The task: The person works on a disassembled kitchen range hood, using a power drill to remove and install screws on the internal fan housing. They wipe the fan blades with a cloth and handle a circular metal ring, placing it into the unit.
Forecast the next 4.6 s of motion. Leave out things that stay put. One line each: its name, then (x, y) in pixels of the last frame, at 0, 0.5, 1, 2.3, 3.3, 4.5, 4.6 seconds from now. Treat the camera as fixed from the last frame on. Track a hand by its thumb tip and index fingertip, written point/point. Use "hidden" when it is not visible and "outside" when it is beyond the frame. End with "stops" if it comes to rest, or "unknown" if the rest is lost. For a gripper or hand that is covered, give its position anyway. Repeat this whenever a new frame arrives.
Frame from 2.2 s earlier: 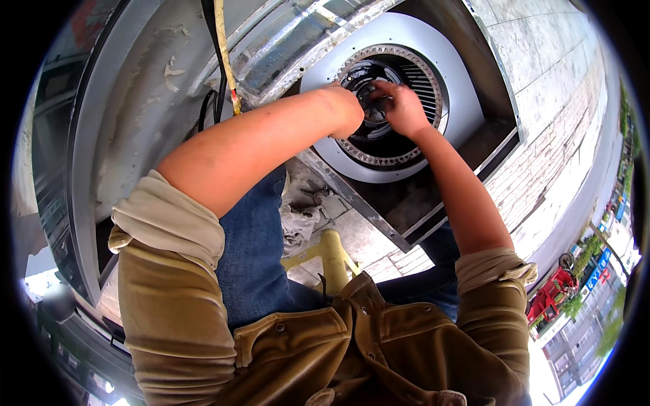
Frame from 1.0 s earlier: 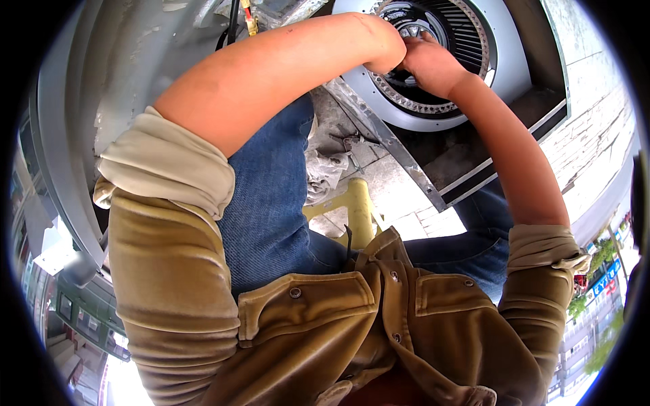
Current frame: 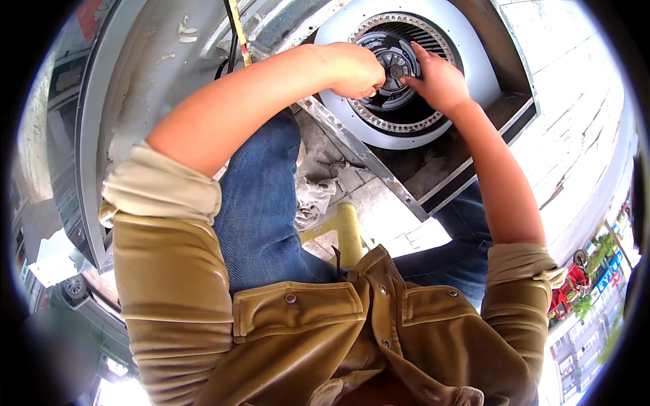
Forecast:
light grey cloth: (313, 199) (313, 199) (313, 199) outside (422, 98) (421, 113) (419, 113)
round ribbed fan hub cap: (394, 71) (398, 86) (398, 86) hidden hidden hidden hidden
left hand: (368, 88)/(366, 82) (258, 213)/(254, 200) (280, 213)/(276, 205) unknown
right hand: (410, 80)/(415, 48) (500, 176)/(525, 141) (484, 201)/(496, 178) (474, 381)/(519, 378) (401, 126)/(399, 120) stops

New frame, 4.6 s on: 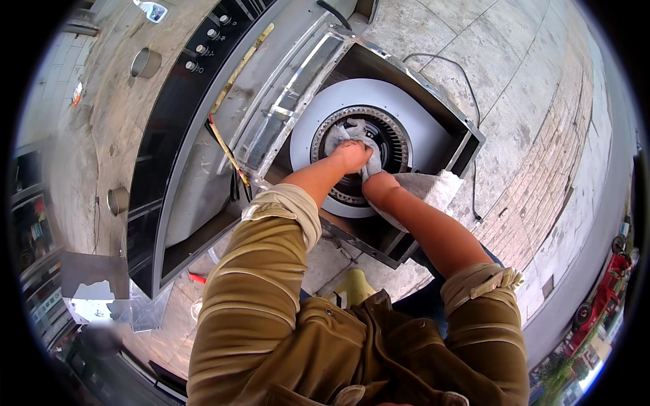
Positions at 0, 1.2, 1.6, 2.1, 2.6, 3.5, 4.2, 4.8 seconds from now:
light grey cloth: (391, 180) (356, 186) (369, 173) (367, 177) (365, 187) (358, 183) (385, 170) (370, 173)
right hand: (373, 193)/(374, 193) (351, 169)/(347, 168) (380, 201)/(380, 197) (368, 196)/(367, 198) (380, 188)/(381, 186) (372, 198)/(368, 199) (379, 181)/(378, 176) (375, 191)/(373, 191)

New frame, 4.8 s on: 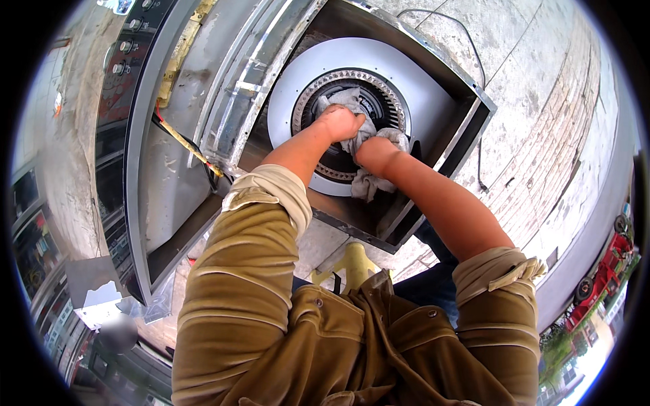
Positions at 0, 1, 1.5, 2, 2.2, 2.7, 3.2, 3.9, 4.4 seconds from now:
light grey cloth: (366, 142) (317, 184) (224, 326) (265, 297) (265, 297) (265, 297) (265, 297) hidden hidden
grey metal ring: hidden hidden (201, 305) (231, 224) (234, 226) (217, 240) (168, 381) (406, 199) (394, 137)
left hand: (352, 129)/(352, 120) (316, 112)/(332, 109) (219, 318)/(201, 305) (268, 237)/(256, 230) (268, 233)/(255, 228) (233, 254)/(227, 243) outside/(161, 393) (486, 203)/(463, 149) (381, 204)/(374, 187)
right hand: (372, 163)/(369, 163) (335, 175)/(333, 166) (341, 285)/(333, 234) (479, 242)/(493, 206) (480, 236)/(491, 203) (466, 239)/(472, 211) (477, 275)/(482, 248) (518, 192)/(492, 180) (500, 108)/(485, 104)

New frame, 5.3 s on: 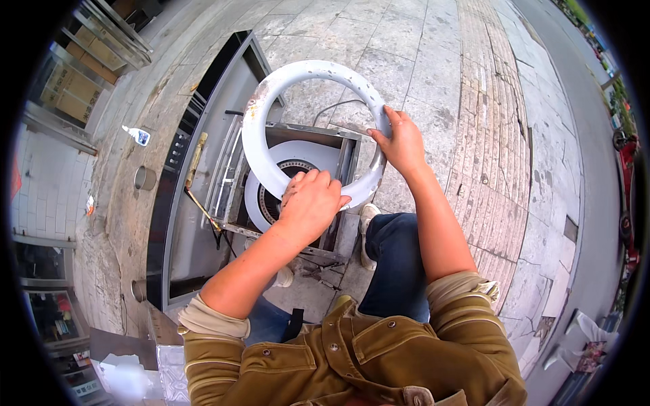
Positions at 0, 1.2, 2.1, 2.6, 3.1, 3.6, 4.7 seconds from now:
grey metal ring: (316, 135) (449, 143) (449, 150) (458, 157) (461, 162) (455, 164) (453, 166)
left hand: (345, 201)/(332, 193) (436, 218)/(425, 206) (440, 234)/(430, 220) (441, 233)/(431, 218) (442, 237)/(433, 221) (441, 242)/(432, 226) (433, 241)/(424, 225)
right hand: (372, 132)/(388, 108) (510, 165)/(511, 166) (505, 147)/(504, 148) (516, 167)/(535, 157) (508, 158)/(513, 148) (499, 150)/(511, 137) (517, 154)/(517, 154)

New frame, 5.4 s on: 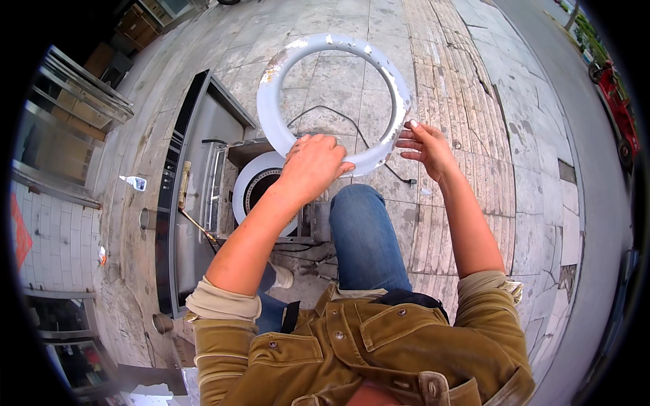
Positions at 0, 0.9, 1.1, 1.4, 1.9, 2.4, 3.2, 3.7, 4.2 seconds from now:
grey metal ring: (333, 105) (347, 81) (381, 91) (431, 93) (502, 100) (515, 111) (497, 105) (501, 110) (494, 111)
left hand: (348, 168)/(337, 159) (362, 153)/(351, 146) (393, 157)/(386, 146) (451, 169)/(456, 145) (473, 204)/(481, 197) (486, 180)/(504, 164) (495, 191)/(495, 167) (496, 165)/(491, 155) (484, 191)/(482, 169)
right hand: (412, 120)/(404, 126) (405, 133)/(390, 137) (447, 122)/(426, 120) (484, 133)/(470, 124) (538, 157)/(529, 144) (550, 166)/(541, 153) (543, 162)/(532, 147) (542, 158)/(532, 147) (546, 164)/(534, 151)

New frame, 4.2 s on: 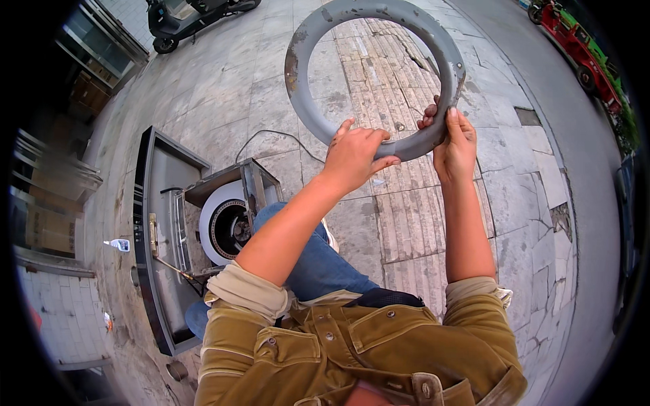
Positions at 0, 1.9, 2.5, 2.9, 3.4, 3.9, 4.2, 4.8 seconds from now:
grey metal ring: (375, 79) (372, 83) (383, 88) (335, 91) (196, 203) (225, 230) (234, 232) (237, 233)
left hand: (395, 161)/(386, 141) (373, 167)/(376, 147) (377, 160)/(387, 140) (344, 170)/(342, 152) (223, 227)/(221, 223) (247, 244)/(245, 244) (251, 254)/(248, 251) (246, 264)/(244, 258)
right hand: (453, 108)/(436, 100) (457, 107)/(440, 99) (457, 109)/(443, 102) (416, 90)/(402, 88) (218, 126)/(223, 120) (213, 157)/(214, 155) (207, 166)/(208, 165) (206, 169)/(206, 168)

